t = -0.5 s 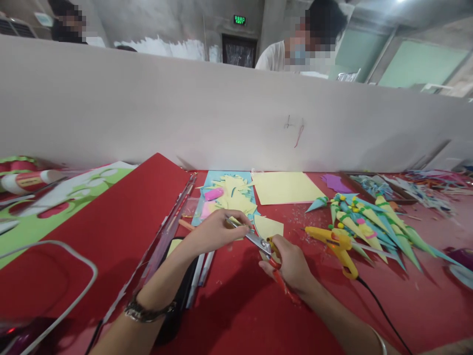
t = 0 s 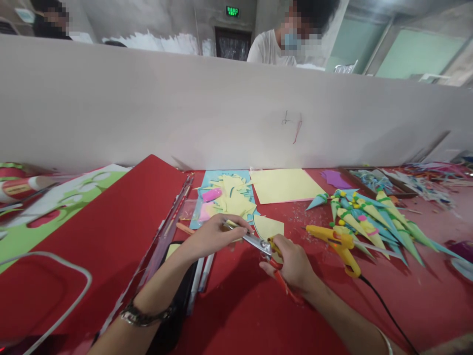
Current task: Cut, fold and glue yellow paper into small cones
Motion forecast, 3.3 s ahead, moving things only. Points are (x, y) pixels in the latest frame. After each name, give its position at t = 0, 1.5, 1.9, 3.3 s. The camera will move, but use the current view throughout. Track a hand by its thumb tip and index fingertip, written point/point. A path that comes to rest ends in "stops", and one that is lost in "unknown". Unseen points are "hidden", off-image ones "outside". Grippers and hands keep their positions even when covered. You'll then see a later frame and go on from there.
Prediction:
scissors with red and yellow handles: (268, 249) (269, 250) (268, 248) (277, 236)
folded yellow paper wedge: (231, 226) (230, 225) (218, 214) (209, 202)
left hand: (248, 231)/(252, 237) (246, 230)/(248, 233) (233, 204)/(232, 215) (221, 207)/(221, 209)
right hand: (264, 261)/(272, 253) (264, 258)/(274, 254) (264, 258)/(276, 255) (269, 245)/(280, 249)

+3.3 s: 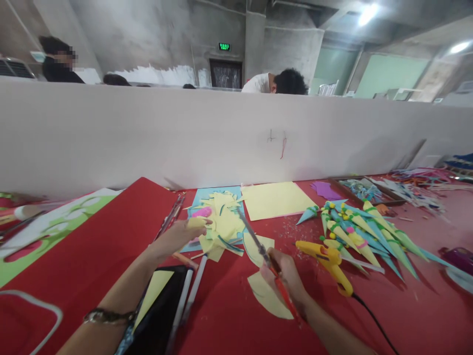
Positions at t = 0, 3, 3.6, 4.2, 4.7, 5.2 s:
scissors with red and yellow handles: (265, 256) (264, 201) (263, 207) stops
folded yellow paper wedge: (197, 224) hidden hidden (152, 290) stops
fan-shaped yellow paper piece: (269, 294) (269, 294) (267, 271) (257, 273) (232, 298) (232, 281)
right hand: (256, 268)/(269, 271) (247, 212)/(250, 207) (265, 290)/(259, 259) (267, 274)/(260, 276) (249, 305)/(242, 303) (258, 281)/(257, 276)

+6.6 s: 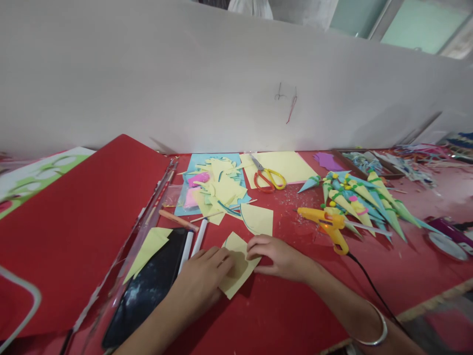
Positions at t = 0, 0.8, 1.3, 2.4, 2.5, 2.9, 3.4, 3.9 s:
fan-shaped yellow paper piece: (237, 264) (238, 251) stops
left hand: (216, 274)/(233, 265) (231, 269)/(237, 266) (231, 262)/(237, 263) (225, 261)/(225, 269) stops
right hand: (251, 271)/(247, 266) (256, 262)/(254, 264) (256, 258)/(256, 259) (249, 257)/(250, 259) (249, 257)/(250, 259) (250, 258)/(253, 259) (251, 255)/(254, 256) (257, 255)/(259, 258)

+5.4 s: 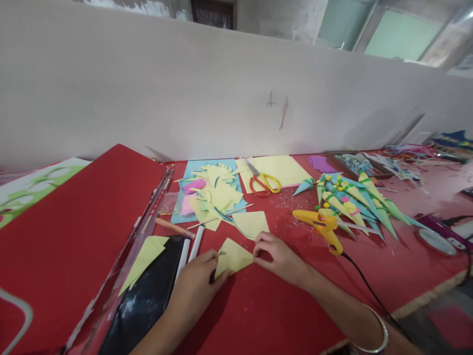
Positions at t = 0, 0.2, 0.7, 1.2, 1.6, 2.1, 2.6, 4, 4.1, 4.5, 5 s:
left hand: (227, 268)/(223, 276) (227, 269)/(224, 277) (226, 268)/(226, 274) (226, 270)/(226, 275) (227, 274)/(226, 281) (223, 274)/(214, 283) (216, 275)/(210, 284) (212, 279)/(208, 288) (211, 277)/(214, 271) (235, 304)/(249, 271) (215, 332)/(228, 285)

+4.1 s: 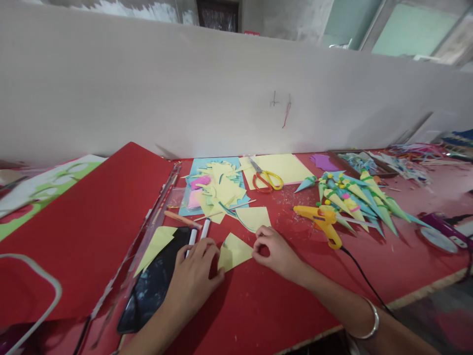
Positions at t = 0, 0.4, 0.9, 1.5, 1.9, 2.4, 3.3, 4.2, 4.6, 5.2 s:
fan-shaped yellow paper piece: (234, 252) (235, 247) (235, 252) (234, 254) (230, 255) (232, 255) (241, 258) (246, 272) stops
left hand: (216, 264)/(218, 259) (237, 289)/(250, 260) (219, 313)/(231, 272) (210, 311)/(226, 274) (208, 306)/(224, 281) (204, 293)/(220, 282) (227, 261)/(229, 264) (236, 287)/(235, 289) (230, 287)/(225, 293) (226, 284)/(222, 294)
right hand: (255, 253)/(256, 256) (254, 252)/(255, 256) (258, 251)/(257, 252) (262, 251)/(252, 252) (251, 282)/(236, 269) (267, 267)/(253, 264) (249, 264)/(247, 261) (248, 290)/(248, 283) (245, 283)/(254, 282) (246, 274)/(258, 276)

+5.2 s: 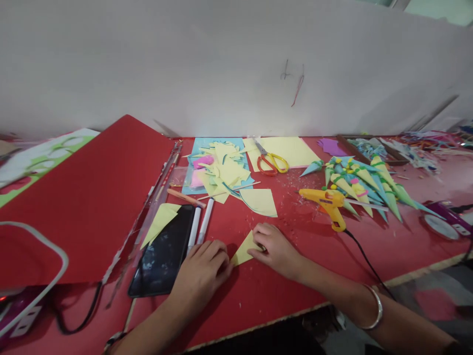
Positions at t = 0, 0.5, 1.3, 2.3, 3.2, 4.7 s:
fan-shaped yellow paper piece: (245, 249) (245, 250) (244, 251) (248, 249) (249, 238) (245, 241)
left hand: (229, 259)/(225, 268) (223, 260)/(233, 254) (207, 280)/(232, 271) (209, 278)/(233, 270) (236, 254)/(246, 254) (224, 260)/(237, 245)
right hand: (248, 251)/(260, 253) (248, 251)/(257, 252) (241, 255)/(250, 245) (272, 243)/(266, 238) (266, 247)/(256, 251) (260, 233)/(250, 228)

